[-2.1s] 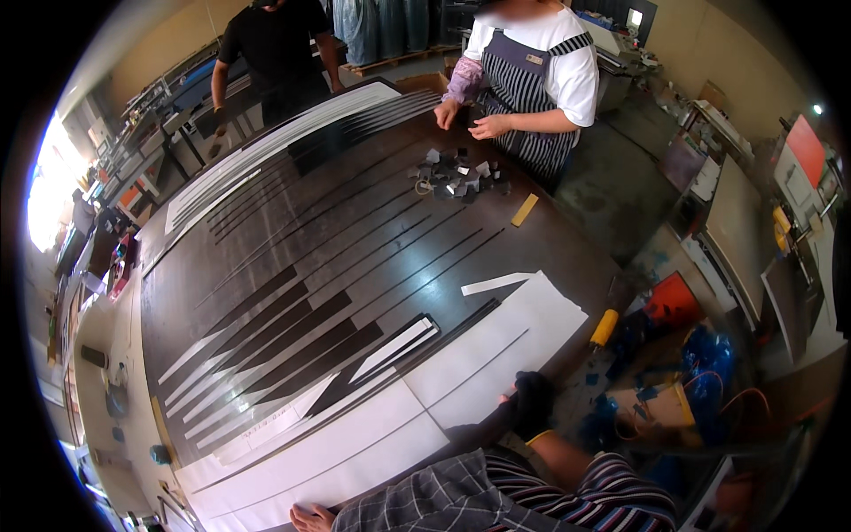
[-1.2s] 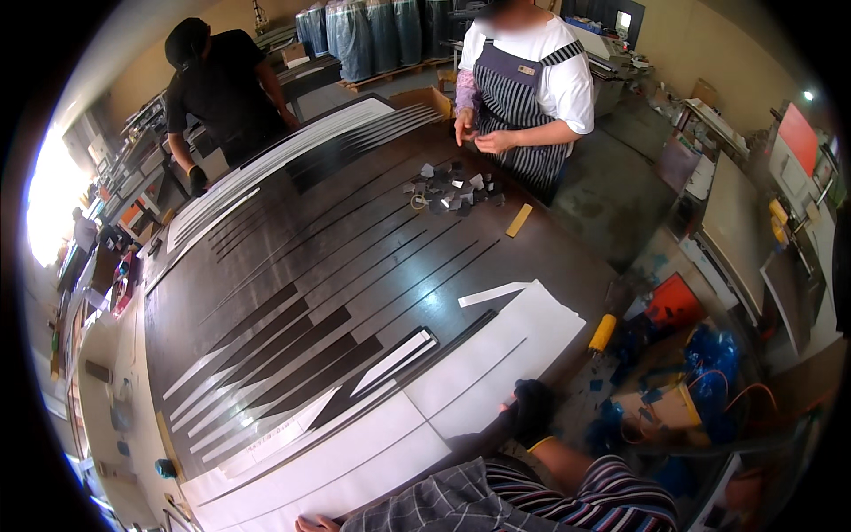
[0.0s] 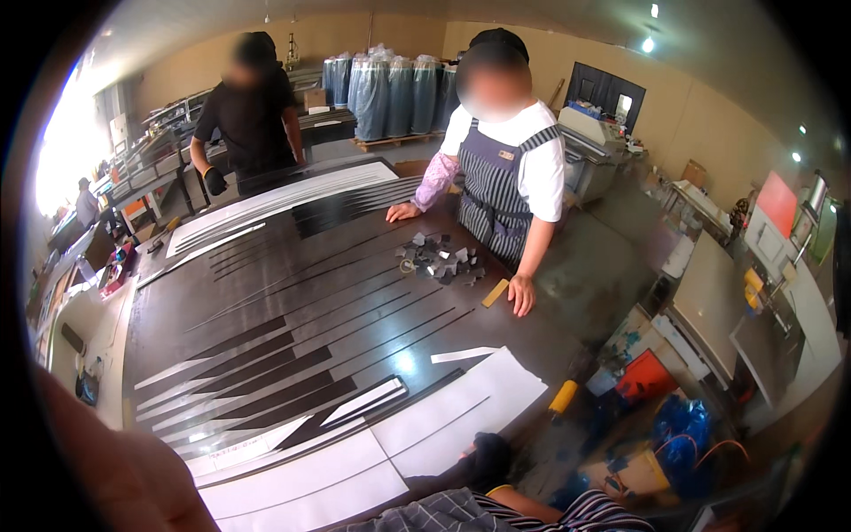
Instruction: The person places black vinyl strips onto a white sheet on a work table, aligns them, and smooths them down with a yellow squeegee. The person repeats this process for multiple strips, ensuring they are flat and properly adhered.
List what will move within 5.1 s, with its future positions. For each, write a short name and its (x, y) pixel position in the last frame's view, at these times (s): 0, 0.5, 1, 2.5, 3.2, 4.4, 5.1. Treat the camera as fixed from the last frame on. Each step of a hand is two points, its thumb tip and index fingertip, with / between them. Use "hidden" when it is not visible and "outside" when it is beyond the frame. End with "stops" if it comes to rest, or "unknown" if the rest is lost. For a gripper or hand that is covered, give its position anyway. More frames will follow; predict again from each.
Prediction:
left hand: (206, 343)/(168, 254) (190, 303)/(164, 208) (174, 294)/(154, 195) (210, 435)/(185, 411) outside outside outside

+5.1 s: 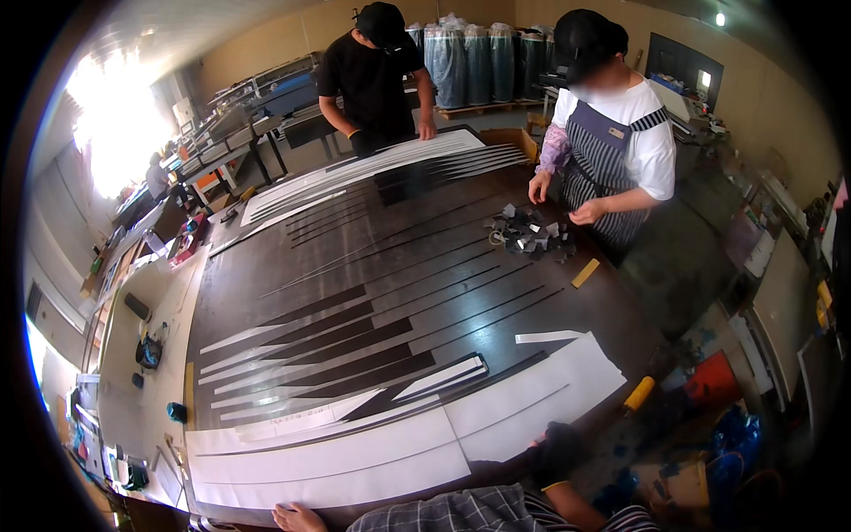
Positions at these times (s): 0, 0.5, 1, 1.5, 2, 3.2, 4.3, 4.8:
left hand: (292, 504)/(286, 507) (293, 505)/(284, 507) (293, 503)/(287, 506) (293, 507)/(286, 508) (293, 503)/(277, 505) (335, 478)/(331, 466) (376, 423)/(370, 408) (390, 430)/(382, 418)
right hand: (533, 443)/(548, 435) (532, 444)/(548, 434) (531, 444)/(546, 432) (532, 444)/(546, 433) (536, 443)/(550, 434) (547, 393)/(549, 388) (483, 352)/(487, 362) (452, 349)/(464, 359)

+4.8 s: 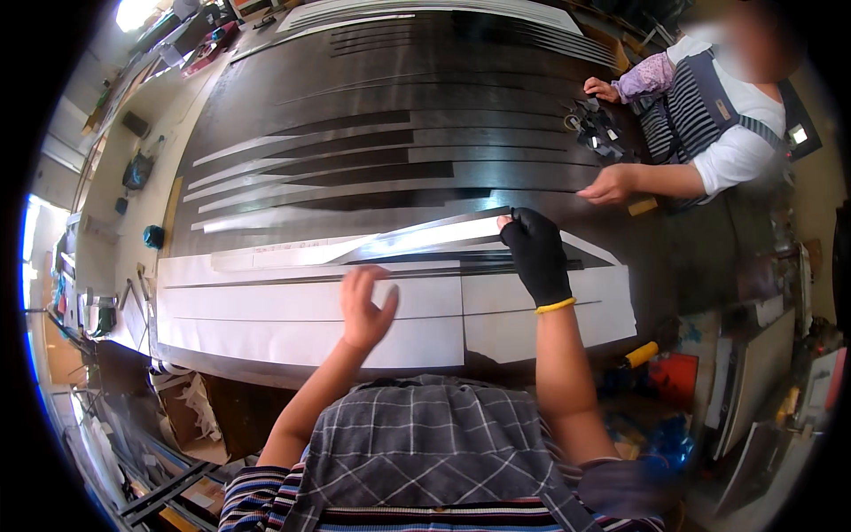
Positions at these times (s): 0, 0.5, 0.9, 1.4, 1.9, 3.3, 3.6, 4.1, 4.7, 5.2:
black and white tapered vinyl strip: (366, 247) (355, 238) (353, 256) (350, 258) (354, 241) (356, 352) stops
short white backing paper piece: hidden hidden hidden (442, 249) (558, 230) (573, 240) stops
left hand: (391, 288)/(386, 272) (360, 243)/(372, 243) (396, 257)/(416, 255) (403, 260)/(422, 260) (358, 249)/(376, 252) (313, 362)/(314, 372) (389, 340)/(380, 342) (363, 336)/(363, 333) (378, 339)/(371, 341) (384, 340)/(378, 340)
right hand: (503, 219)/(508, 235) (508, 225)/(520, 227) (424, 257)/(437, 249) (431, 261)/(437, 253) (596, 238)/(600, 241) (438, 355)/(441, 339) stops

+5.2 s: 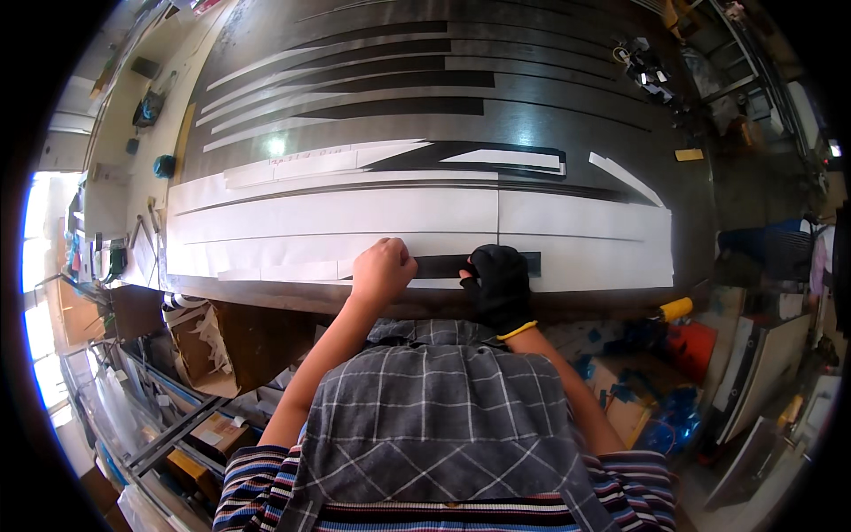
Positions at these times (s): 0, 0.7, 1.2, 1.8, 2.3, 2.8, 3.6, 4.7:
black and white tapered vinyl strip: (376, 267) (372, 267) (368, 270) (373, 269) (383, 260) (400, 243) (367, 264) (403, 258)
long white backing paper strip: hidden hidden hidden hidden hidden hidden (288, 269) (161, 331)
left hand: (407, 261)/(400, 261) (320, 263)/(317, 268) (292, 267)/(288, 258) (276, 283)/(273, 268) (248, 308)/(254, 293) (224, 352)/(204, 340) (384, 250)/(372, 252) (171, 351)/(167, 354)
right hand: (466, 275)/(475, 264) (464, 277)/(474, 266) (467, 273)/(478, 265) (470, 272)/(480, 263) (479, 264)/(486, 256) (488, 249)/(497, 239) (439, 271)/(449, 265) (475, 271)/(487, 257)

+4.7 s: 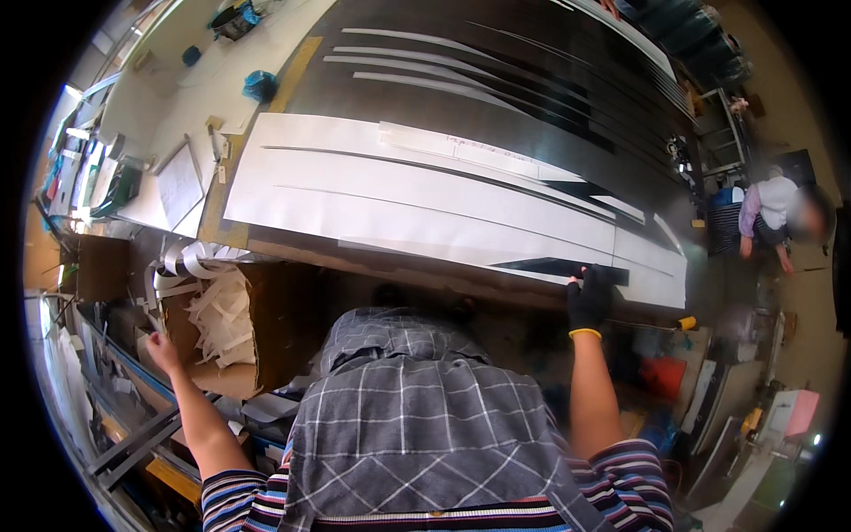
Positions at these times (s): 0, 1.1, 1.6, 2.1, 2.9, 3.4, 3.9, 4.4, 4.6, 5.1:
black and white tapered vinyl strip: (505, 263) (516, 258) (468, 256) (412, 244) (388, 225) (389, 226) (387, 229) (370, 213) (388, 225) (405, 231)
left hand: (160, 328)/(153, 332) (384, 231)/(367, 213) (350, 228)/(349, 223) (348, 226)/(361, 222) (297, 225)/(291, 216) (301, 221)/(291, 206) (303, 219)/(295, 199) (298, 219)/(294, 200) (295, 220)/(291, 201) (290, 219)/(286, 201)
right hand: (572, 281)/(585, 271) (613, 294)/(614, 289) (562, 264)/(564, 246) (374, 235)/(381, 239) (322, 201)/(331, 201) (323, 203)/(333, 200) (322, 203)/(332, 198) (430, 229)/(445, 238) (489, 244)/(504, 250) (522, 251)/(535, 252)

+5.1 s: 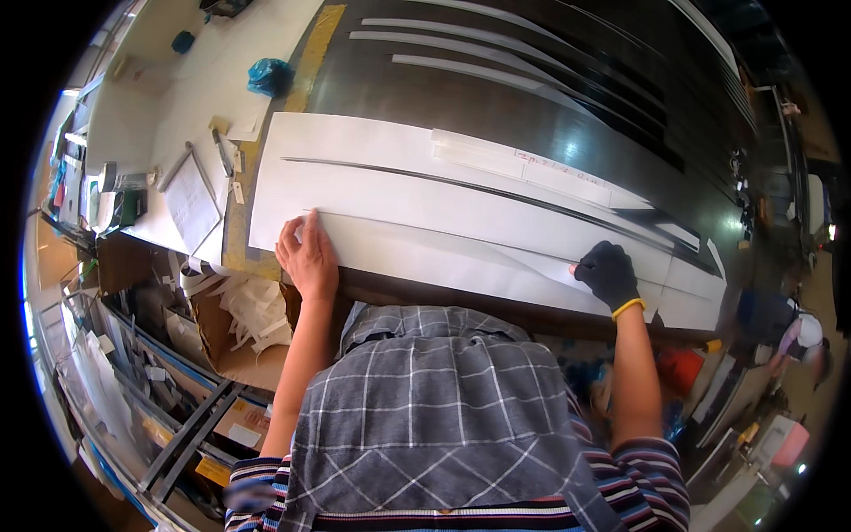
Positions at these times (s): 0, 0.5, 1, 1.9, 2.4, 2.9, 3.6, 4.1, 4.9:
black and white tapered vinyl strip: (452, 249) (445, 248) (453, 243) (503, 254) (506, 253) (510, 255) (519, 254) (514, 253) (528, 261)
left hand: (321, 232)/(315, 211) (318, 231)/(312, 212) (349, 234)/(323, 209) (472, 282)/(471, 235) (519, 291)/(527, 247) (523, 288)/(537, 247) (524, 287)/(537, 246) (483, 272)/(484, 231) (562, 277)/(581, 262)
right hand: (572, 271)/(586, 271) (568, 265)/(582, 268) (571, 258)/(586, 260) (612, 271)/(623, 275) (608, 268)/(619, 272) (612, 268)/(622, 271) (573, 281)/(600, 249) (554, 284)/(591, 250) (619, 277)/(639, 269)

